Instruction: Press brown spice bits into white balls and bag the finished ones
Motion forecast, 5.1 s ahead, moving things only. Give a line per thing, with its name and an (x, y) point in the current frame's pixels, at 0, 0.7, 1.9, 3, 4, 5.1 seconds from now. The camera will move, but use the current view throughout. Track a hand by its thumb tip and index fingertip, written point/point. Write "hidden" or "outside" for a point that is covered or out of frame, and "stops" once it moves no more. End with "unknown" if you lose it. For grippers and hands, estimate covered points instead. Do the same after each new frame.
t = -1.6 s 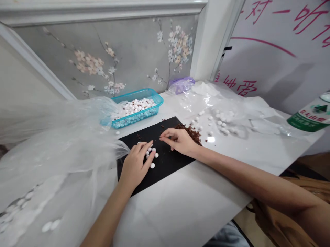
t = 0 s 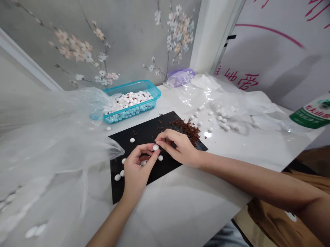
white ball: (156, 148) (154, 146) (153, 146) (166, 150) (157, 150) (190, 183)
brown spice bit: hidden hidden hidden hidden (185, 132) (172, 137)
left hand: (158, 151)/(155, 149) (156, 150)/(154, 146) (155, 148)/(151, 142) (164, 157)/(165, 146) (158, 154)/(156, 150) (190, 186)/(191, 181)
right hand: (160, 143)/(158, 145) (161, 149)/(156, 146) (174, 210)/(172, 185) (157, 152)/(168, 160) (189, 132)/(185, 134) (175, 136)/(173, 138)

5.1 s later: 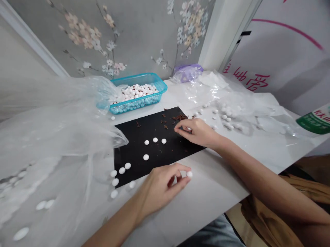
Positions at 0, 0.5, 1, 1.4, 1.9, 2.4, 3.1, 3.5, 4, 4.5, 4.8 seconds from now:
white ball: (189, 174) (183, 169) (162, 147) (163, 147) (163, 149) (165, 146) hidden hidden hidden (167, 150) (166, 149)
brown spice bit: (175, 130) (171, 132) (166, 143) (164, 144) (163, 145) hidden hidden hidden hidden hidden hidden
left hand: (189, 177)/(190, 173) (180, 172)/(183, 169) (163, 147)/(164, 149) (162, 146)/(164, 149) (163, 147)/(165, 149) (165, 148)/(163, 146) (170, 155)/(164, 149) (170, 154)/(168, 157) (171, 154)/(169, 163) (169, 152)/(168, 153) (168, 150)/(169, 154)
right hand: (177, 130)/(176, 132) (175, 134)/(172, 134) (170, 143)/(168, 145) (169, 146)/(166, 146) (166, 151)/(164, 148) (168, 148)/(166, 146) (171, 136)/(159, 129) (172, 151)/(157, 136) (175, 174)/(151, 144) (194, 121)/(191, 124) (189, 119)/(187, 122)

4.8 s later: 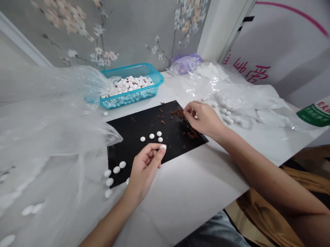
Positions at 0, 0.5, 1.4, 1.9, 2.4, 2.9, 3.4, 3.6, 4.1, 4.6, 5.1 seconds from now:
white ball: hidden hidden hidden hidden hidden hidden (162, 153) (162, 153) (163, 149) (164, 145) (160, 143)
brown spice bit: (184, 113) (164, 139) (162, 142) (161, 144) (164, 145) (184, 177) (176, 168) (173, 165) (171, 127) (171, 132) (163, 138)
left hand: (164, 147)/(166, 151) (164, 147)/(167, 150) (162, 145)/(165, 150) (162, 146)/(165, 151) (168, 149)/(166, 151) (160, 145)/(156, 140) (155, 154)/(155, 148) (161, 162)/(162, 154) (186, 170)/(189, 158) (167, 148)/(165, 146) (161, 145)/(161, 141)
right hand: (187, 113)/(185, 117) (170, 139)/(168, 142) (167, 150)/(165, 146) (167, 152)/(164, 149) (169, 150)/(167, 149) (170, 152)/(175, 151) (179, 175)/(177, 176) (177, 165)/(174, 170) (171, 128)/(172, 129) (170, 131)/(172, 132) (166, 139)/(167, 143)

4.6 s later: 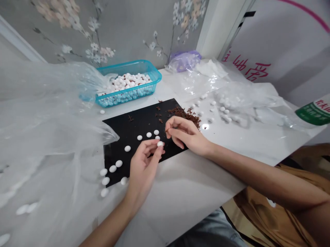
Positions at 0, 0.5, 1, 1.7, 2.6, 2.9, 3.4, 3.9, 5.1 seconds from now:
white ball: (160, 144) (156, 143) (158, 145) (159, 144) (156, 143) (158, 144) (155, 145) (149, 143) (159, 148)
brown spice bit: (167, 131) (159, 137) (160, 139) (160, 140) hidden hidden hidden hidden hidden
left hand: (164, 148)/(162, 146) (158, 144)/(157, 141) (161, 146)/(159, 144) (161, 146)/(158, 144) (157, 144)/(157, 146) (159, 145)/(158, 148) (153, 148)/(150, 147) (151, 147)/(151, 139) (162, 150)/(150, 145)
right hand: (166, 130)/(168, 132) (162, 138)/(164, 142) (163, 140)/(164, 144) (161, 141)/(164, 141) (161, 147)/(157, 144) (162, 149)/(159, 144) (186, 145)/(183, 147) (167, 135)/(166, 135) (160, 153)/(159, 147)

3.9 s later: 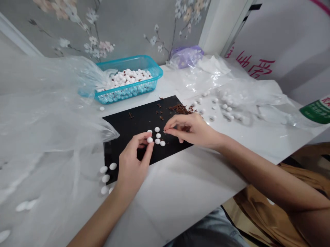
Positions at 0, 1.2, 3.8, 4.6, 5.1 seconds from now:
white ball: (150, 140) (160, 145) hidden hidden (158, 127)
left hand: (152, 144)/(152, 137) (163, 148)/(151, 142) unknown
right hand: (169, 133)/(168, 133) (161, 151)/(160, 144) unknown

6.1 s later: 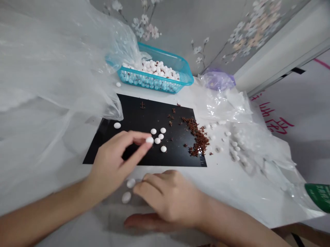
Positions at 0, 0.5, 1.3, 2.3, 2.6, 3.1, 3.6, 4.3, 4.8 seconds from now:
white ball: (150, 141) (151, 141) (149, 146) (146, 128) (161, 149) stops
brown spice bit: hidden hidden (170, 140) (170, 136) (166, 143) (163, 146) stops
left hand: (147, 147)/(149, 140) (147, 142)/(148, 138) (152, 151)/(153, 147) (151, 133)/(144, 128) (165, 152)/(164, 146) (166, 154)/(162, 153) (163, 152)/(162, 152) stops
right hand: (128, 220)/(134, 195) (153, 158)/(151, 151) (176, 142)/(170, 142) (174, 138)/(172, 139) (171, 147)/(168, 147) (169, 148)/(165, 150) (164, 155)/(162, 149) (165, 154)/(165, 147) (164, 156)/(162, 151)

